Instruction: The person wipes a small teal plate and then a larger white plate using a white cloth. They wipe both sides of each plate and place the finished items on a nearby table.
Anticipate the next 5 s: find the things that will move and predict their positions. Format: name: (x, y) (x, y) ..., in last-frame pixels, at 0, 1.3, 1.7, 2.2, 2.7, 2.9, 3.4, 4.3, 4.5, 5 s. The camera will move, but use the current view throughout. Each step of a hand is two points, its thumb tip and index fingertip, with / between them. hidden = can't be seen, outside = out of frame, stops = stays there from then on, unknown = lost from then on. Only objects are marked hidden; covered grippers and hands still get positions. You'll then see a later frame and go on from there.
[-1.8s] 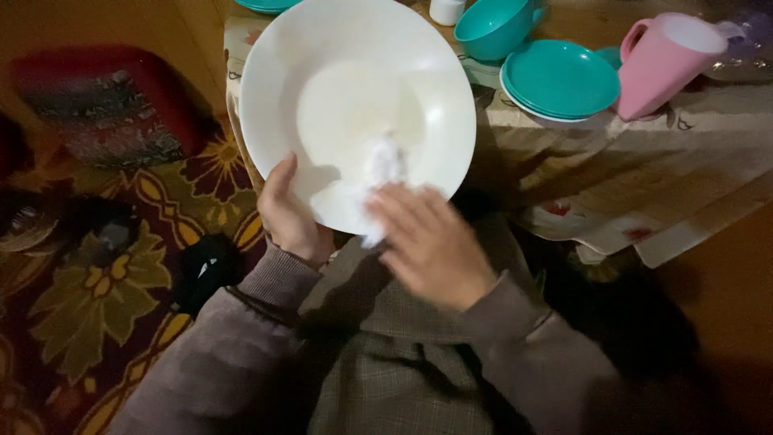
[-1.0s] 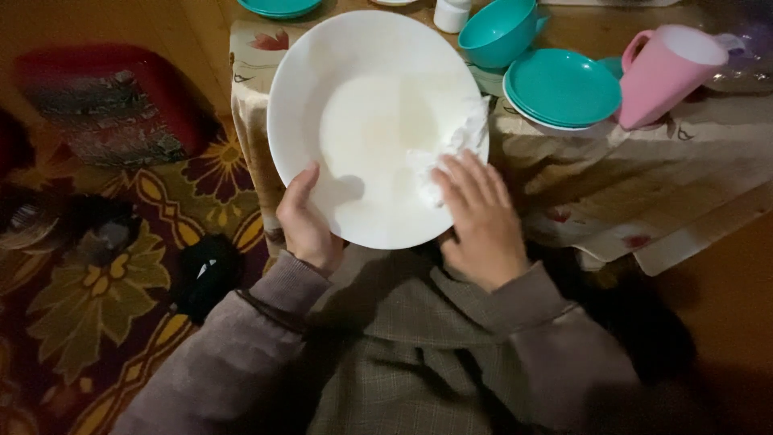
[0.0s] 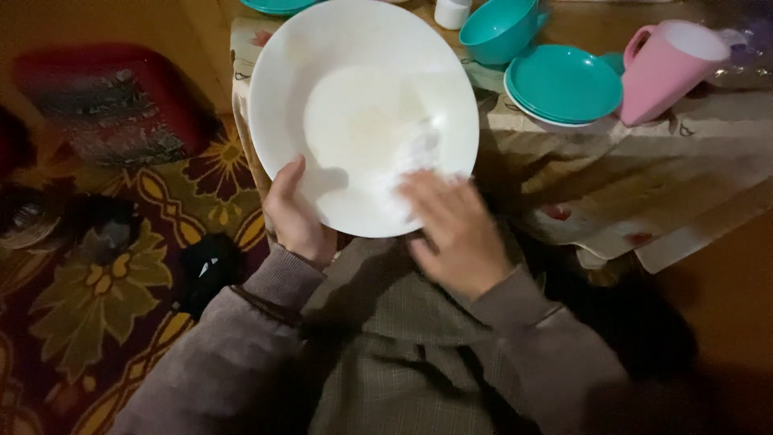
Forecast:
large white plate: (364, 117) (396, 140) (378, 151) (369, 148) (386, 178) (398, 227) (402, 306) (419, 293) (422, 287) (419, 286)
white cloth: (411, 172) (420, 176) (448, 157) (392, 187) (360, 216) (408, 214) (431, 288) (455, 264) (401, 227) (474, 261)
left hand: (296, 140)/(300, 139) (415, 214)/(395, 165) (303, 158)/(326, 139) (290, 153)/(313, 142) (308, 158)/(327, 153) (321, 183)/(334, 188) (362, 262)/(375, 236) (358, 231)/(374, 226) (350, 232)/(370, 227) (346, 232)/(364, 227)
right hand: (412, 232)/(395, 188) (421, 219)/(410, 209) (459, 211)/(434, 184) (391, 256)/(380, 204) (375, 298)/(353, 237) (395, 308)/(393, 232) (445, 301)/(424, 299) (466, 298)/(453, 283) (397, 285)/(392, 245) (473, 322)/(467, 280)

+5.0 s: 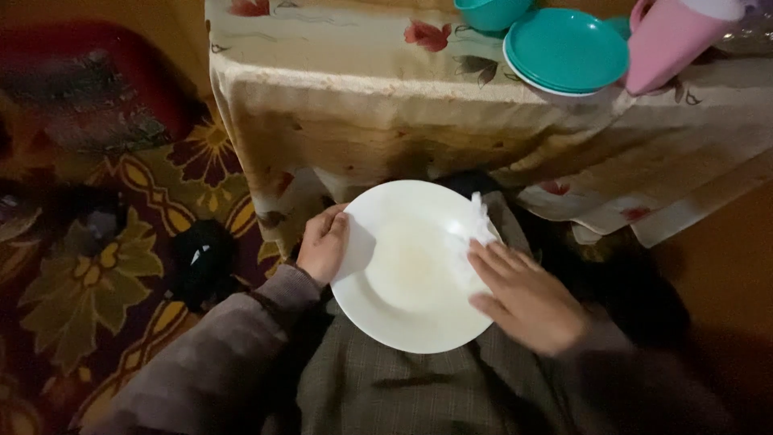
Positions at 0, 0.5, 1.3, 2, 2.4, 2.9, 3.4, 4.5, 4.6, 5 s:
large white plate: (418, 266) (422, 267) (430, 263) (429, 256) (425, 256) stops
white cloth: (473, 239) (414, 179) (374, 211) (440, 180) (425, 284) (364, 258) (428, 196) (418, 289) (465, 248) (361, 209)
left hand: (341, 212)/(360, 207) (345, 215)/(365, 209) (344, 210)/(349, 234) (347, 213)/(360, 206) (344, 211)/(356, 205) stops
right hand: (473, 301)/(467, 258) (398, 246)/(402, 194) (360, 282)/(362, 257) (412, 250)/(422, 199) (448, 321)/(426, 301) (370, 334)/(362, 284) (411, 262)/(419, 218) (447, 351)/(419, 311) (478, 305)/(463, 260) (347, 292)/(348, 248)

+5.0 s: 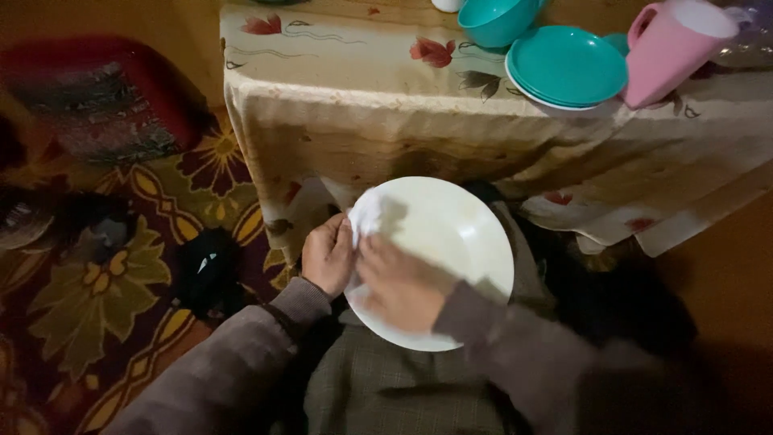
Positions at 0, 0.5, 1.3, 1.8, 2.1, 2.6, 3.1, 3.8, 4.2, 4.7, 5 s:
large white plate: (428, 263) (428, 268) (427, 269) (427, 272) (423, 266) (410, 213) (417, 264) stops
white cloth: (366, 222) (469, 220) (418, 229) (464, 271) (456, 290) (538, 188) (403, 237) (456, 187) (351, 255) (342, 266) (463, 191)
left hand: (346, 223)/(359, 218) (347, 222)/(362, 215) (351, 228)/(358, 219) (388, 256)/(389, 230) (423, 360)/(440, 313) (342, 202)/(371, 201) (337, 212)/(341, 221) (327, 218)/(320, 228) (329, 212)/(334, 221) (317, 221)/(346, 225) (320, 210)/(325, 218)
right hand: (353, 304)/(354, 260) (465, 286)/(459, 244) (405, 296)/(407, 249) (470, 303)/(461, 300) (475, 296)/(467, 295) (559, 202)/(561, 175) (396, 287)/(392, 236) (434, 246)/(445, 201) (362, 324)/(357, 267) (355, 354)/(347, 293) (443, 240)/(454, 200)

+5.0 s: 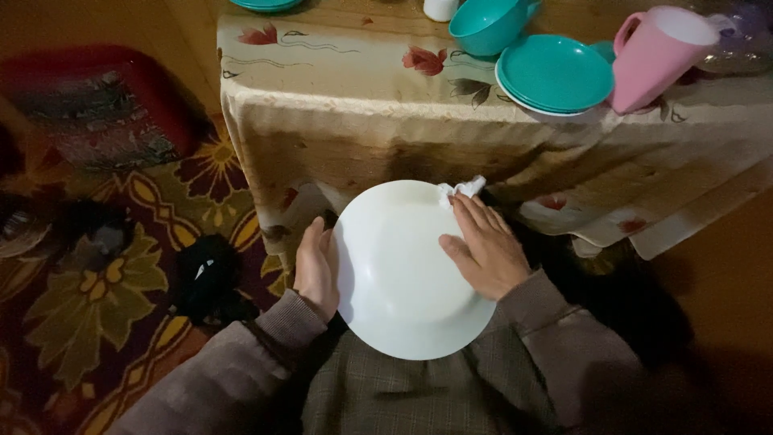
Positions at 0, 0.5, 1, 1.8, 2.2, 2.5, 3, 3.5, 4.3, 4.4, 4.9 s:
large white plate: (417, 269) (421, 266) (421, 267) (418, 267) (419, 268) (419, 276) (413, 281) (406, 281) stops
white cloth: (460, 193) (422, 184) (361, 250) (376, 246) (381, 256) (381, 256) (445, 296) (416, 265) (469, 325) (453, 317) (468, 328)
left hand: (318, 214)/(323, 221) (322, 212)/(328, 219) (320, 221)/(355, 221) (346, 210)/(343, 212) (333, 218)/(339, 223) (338, 230)/(335, 208) (446, 328)/(455, 278) (412, 276)/(413, 233) (471, 355)/(490, 301) (462, 322)/(464, 280) (469, 355)/(486, 306)
right hand: (440, 243)/(451, 202) (412, 251)/(414, 206) (360, 311)/(354, 259) (399, 282)/(380, 271) (478, 217)/(483, 197) (472, 212)/(461, 215) (475, 219)/(485, 248) (473, 220)/(464, 234) (470, 222)/(470, 244) (469, 224)/(463, 233) (467, 225)/(461, 238)

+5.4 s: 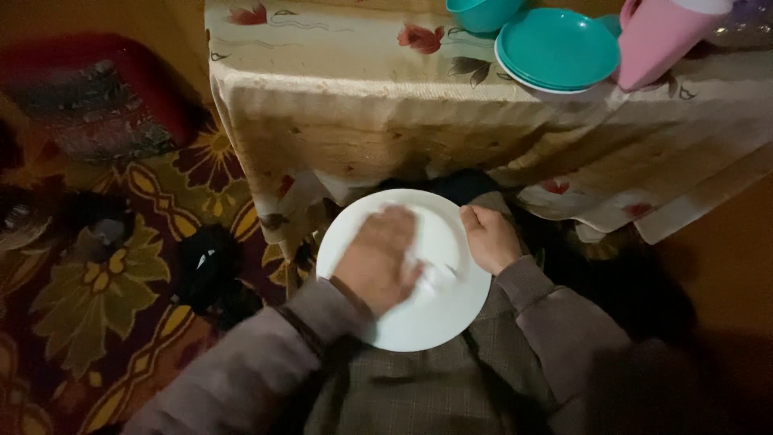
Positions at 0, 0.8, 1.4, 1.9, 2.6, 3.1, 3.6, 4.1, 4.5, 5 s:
large white plate: (403, 269) (373, 259) (381, 258) (383, 272) (402, 250) (436, 206) (392, 259) (409, 245) (410, 243) (404, 245)
white cloth: (422, 266) (442, 272) (452, 299) (450, 309) (463, 288) (383, 220) (457, 299) (397, 249) (387, 240) (426, 275)
left hand: (420, 264)/(412, 214) (449, 286)/(444, 222) (461, 297)/(464, 249) (454, 297)/(461, 245) (469, 314)/(480, 256) (379, 204)/(371, 161) (472, 298)/(473, 233) (397, 234)/(381, 188) (384, 217)/(381, 183) (427, 262)/(420, 199)
right hand: (466, 208)/(461, 217) (440, 213)/(426, 209) (458, 211)/(444, 207) (456, 214)/(440, 212) (477, 202)/(468, 198) (525, 201)/(510, 196) (472, 205)/(453, 200) (488, 195)/(480, 189) (485, 193)/(473, 188) (484, 196)/(470, 192)

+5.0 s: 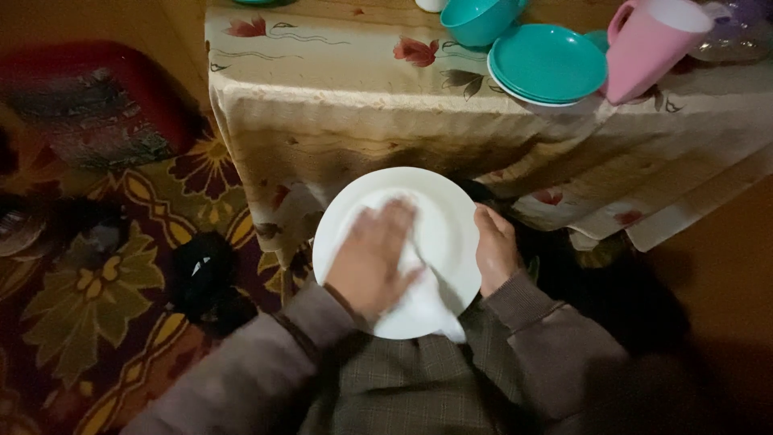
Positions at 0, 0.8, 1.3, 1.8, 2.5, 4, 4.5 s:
white cloth: (420, 283) (366, 246) (379, 250) (368, 217) (381, 232) (321, 185) (334, 194)
left hand: (421, 270)/(414, 207) (336, 208)/(344, 199) (359, 221)/(357, 215) (317, 184)/(333, 195) (346, 220)/(348, 212) (312, 186)/(340, 182) (328, 191)/(329, 195)

